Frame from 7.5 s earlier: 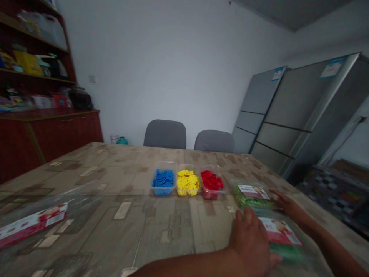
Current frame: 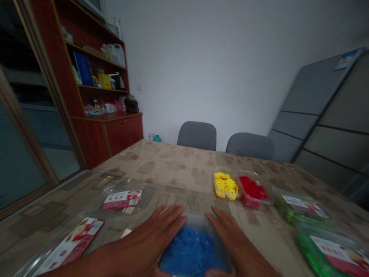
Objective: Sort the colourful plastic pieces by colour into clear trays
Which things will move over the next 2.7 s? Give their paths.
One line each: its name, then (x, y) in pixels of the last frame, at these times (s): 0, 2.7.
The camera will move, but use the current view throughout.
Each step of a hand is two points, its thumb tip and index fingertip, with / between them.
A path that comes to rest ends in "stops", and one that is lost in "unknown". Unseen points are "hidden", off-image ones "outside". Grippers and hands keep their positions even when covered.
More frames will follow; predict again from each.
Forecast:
clear tray of blue pieces: (190, 251) (368, 262)
plain translucent lid: (190, 242) outside
left hand: outside/(188, 220) (225, 171)/(224, 167)
right hand: (210, 266)/(205, 218) (254, 219)/(243, 206)

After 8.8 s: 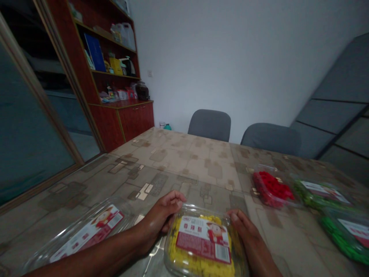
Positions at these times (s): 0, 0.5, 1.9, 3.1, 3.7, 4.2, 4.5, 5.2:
clear tray of yellow pieces: (202, 249) (203, 249) (202, 246) (285, 263) outside (329, 268) stops
clear lid with red and white label: (204, 239) (204, 240) (204, 238) (286, 251) (350, 272) (335, 262) stops
left hand: (186, 202)/(183, 205) (184, 208)/(181, 207) outside/(209, 225) outside/(271, 226) outside/(333, 244) (240, 199)/(246, 185) (229, 193)/(237, 184) (256, 181)/(267, 167)
right hand: (231, 211)/(228, 223) (231, 210)/(230, 227) (206, 268)/(205, 221) outside/(288, 228) outside/(348, 257) (265, 220)/(253, 215) (273, 193)/(266, 198) (265, 188)/(260, 188)

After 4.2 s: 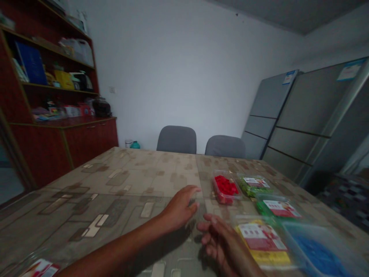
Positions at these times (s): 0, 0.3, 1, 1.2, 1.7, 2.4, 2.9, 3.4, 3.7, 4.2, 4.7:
clear tray of red pieces: (225, 188) (225, 187) (220, 187) (202, 191) (179, 213) (155, 264) (149, 268) (156, 271) (158, 272) (153, 271) (152, 271)
clear lid with red and white label: (39, 269) (39, 269) hidden hidden hidden outside (74, 259) (140, 253) (142, 254) (141, 255) (139, 256)
left hand: (196, 205)/(202, 192) (188, 203)/(195, 192) (210, 186)/(217, 172) (192, 203)/(209, 175) (163, 240)/(180, 196) outside/(23, 275) outside/(95, 228) outside/(165, 242) outside/(169, 244) (132, 235)/(130, 239) (131, 239)/(131, 237)
right hand: (210, 217)/(206, 217) (222, 193)/(219, 198) (219, 190)/(217, 192) (212, 193)/(209, 205) (189, 232)/(200, 197) outside/(157, 232) (180, 218)/(176, 212) (181, 215)/(182, 234) (177, 221)/(181, 238) (174, 222)/(177, 238) (176, 217)/(174, 234)

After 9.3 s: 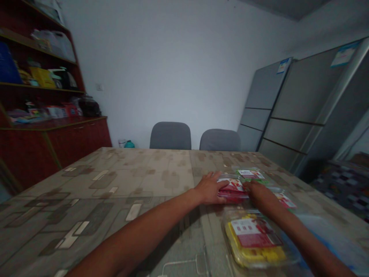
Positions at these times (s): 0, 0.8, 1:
left hand: (228, 204)/(229, 183) (224, 189)/(223, 181) (220, 183)/(221, 180)
right hand: (250, 191)/(242, 193) (229, 192)/(224, 183) (231, 187)/(223, 185)

